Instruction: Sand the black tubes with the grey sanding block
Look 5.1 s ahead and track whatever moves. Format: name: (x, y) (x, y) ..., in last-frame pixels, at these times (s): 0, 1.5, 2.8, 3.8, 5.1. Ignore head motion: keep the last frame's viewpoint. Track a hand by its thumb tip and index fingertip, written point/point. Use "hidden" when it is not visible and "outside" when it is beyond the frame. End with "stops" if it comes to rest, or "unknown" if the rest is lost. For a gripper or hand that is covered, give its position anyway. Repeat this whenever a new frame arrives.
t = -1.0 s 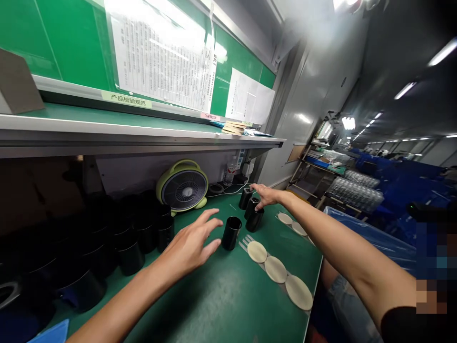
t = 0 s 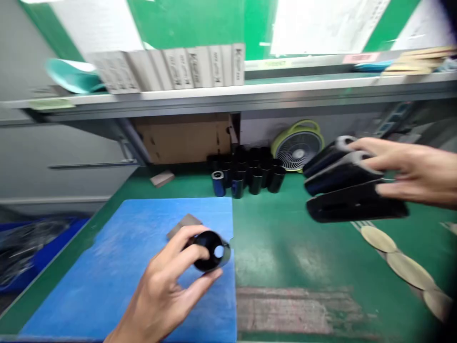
black tube: (209, 252) (124, 295) hidden outside outside
black tube: (353, 205) (89, 264) stops
pair of black tubes: (337, 167) (103, 228) stops
left hand: (214, 267)/(211, 265) (93, 293)/(126, 281) unknown
right hand: (277, 187)/(277, 181) (176, 269)/(175, 232) outside outside outside

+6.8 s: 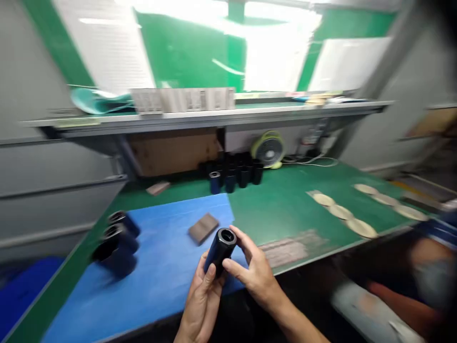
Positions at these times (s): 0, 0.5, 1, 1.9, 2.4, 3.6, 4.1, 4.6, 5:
grey sanding block: (204, 228) (204, 228) (204, 228) (204, 228) (204, 228) (204, 228) (201, 232) (232, 226) (213, 246)
black tube: (220, 252) (328, 247) (340, 254) (301, 222) (304, 225) (256, 226) (188, 257) (191, 255) (191, 252)
left hand: (213, 264)/(214, 249) (324, 249)/(321, 245) (342, 254)/(338, 253) (306, 227)/(295, 221) (311, 232)/(295, 222) (259, 235)/(245, 224) (203, 257)/(193, 246) (204, 255)/(195, 243) (204, 252)/(195, 239)
right hand: (229, 262)/(234, 227) (332, 239)/(332, 226) (386, 247)/(365, 240) (351, 247)/(346, 235) (334, 233)/(322, 216) (313, 244)/(302, 233) (204, 246)/(197, 221) (225, 231)/(228, 207) (203, 255)/(198, 230)

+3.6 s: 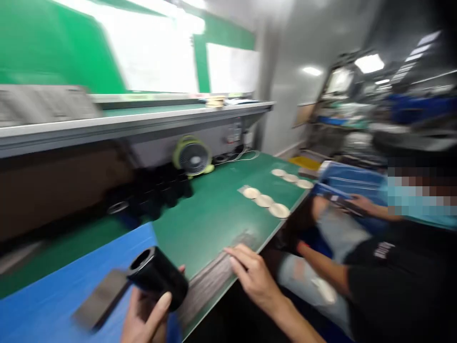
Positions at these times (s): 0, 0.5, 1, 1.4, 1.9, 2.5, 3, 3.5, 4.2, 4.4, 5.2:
grey sanding block: (102, 299) (99, 310) (145, 277) (106, 339) outside (154, 281) (117, 341) outside (122, 324) (165, 282) (81, 273)
black tube: (159, 277) outside outside outside outside outside outside outside outside outside outside
left hand: (153, 298)/(147, 279) outside outside outside outside outside outside outside outside outside unknown
right hand: (231, 260)/(221, 251) outside/(66, 313) (106, 314)/(112, 268) outside outside (121, 307)/(126, 270) outside outside outside (136, 286)/(142, 264) outside/(21, 278)

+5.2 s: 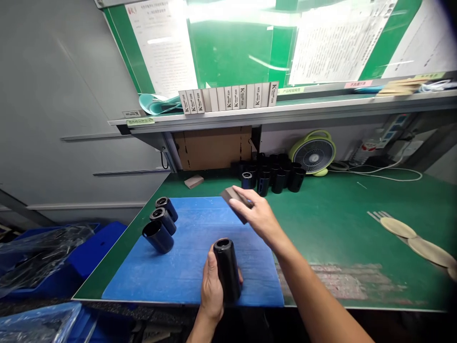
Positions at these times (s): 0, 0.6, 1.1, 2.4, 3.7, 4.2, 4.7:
grey sanding block: (236, 203) (242, 250) (286, 239) (203, 249) hidden hidden (241, 259)
black tube: (231, 269) (238, 280) (231, 261) (209, 283) hidden outside hidden
right hand: (232, 201)/(232, 188) (236, 255)/(230, 232) (292, 227)/(283, 217) (205, 265)/(203, 237) unknown

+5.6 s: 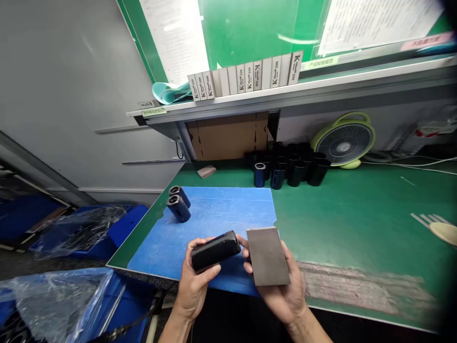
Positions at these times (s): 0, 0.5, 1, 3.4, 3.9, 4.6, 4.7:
grey sanding block: (268, 255) (273, 264) (272, 254) (228, 241) (255, 232) (208, 236) (226, 241)
black tube: (216, 252) (226, 248) (213, 252) (218, 246) (220, 248) hidden hidden
left hand: (219, 264)/(203, 243) (234, 262)/(225, 238) (216, 262)/(215, 234) (231, 251)/(229, 238) (233, 258)/(229, 242) (236, 251)/(232, 240) unknown
right hand: (282, 239)/(250, 232) (293, 243)/(257, 236) (286, 240)/(263, 234) (225, 259)/(223, 225) (243, 240)/(247, 212) (216, 259)/(213, 222) (223, 262)/(219, 225)

